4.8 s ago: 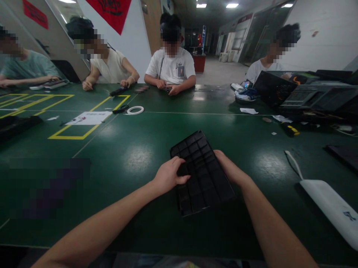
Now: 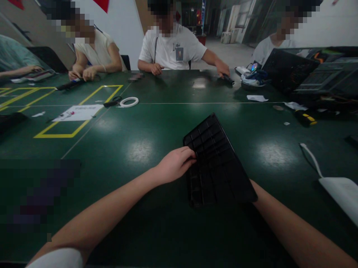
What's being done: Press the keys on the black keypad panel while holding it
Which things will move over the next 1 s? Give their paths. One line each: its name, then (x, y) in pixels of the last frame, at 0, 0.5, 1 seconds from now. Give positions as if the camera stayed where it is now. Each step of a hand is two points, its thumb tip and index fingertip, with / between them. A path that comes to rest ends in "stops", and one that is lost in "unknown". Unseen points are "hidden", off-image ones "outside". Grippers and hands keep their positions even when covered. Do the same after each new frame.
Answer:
black keypad panel: (217, 164) (217, 163) (196, 144)
left hand: (193, 162)/(196, 161) (193, 156)/(192, 154) (181, 147)/(176, 141)

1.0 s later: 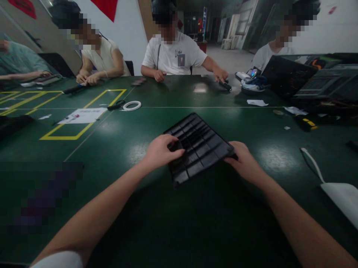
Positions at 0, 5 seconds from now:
right hand: (227, 156)/(222, 146) (219, 162)/(214, 152)

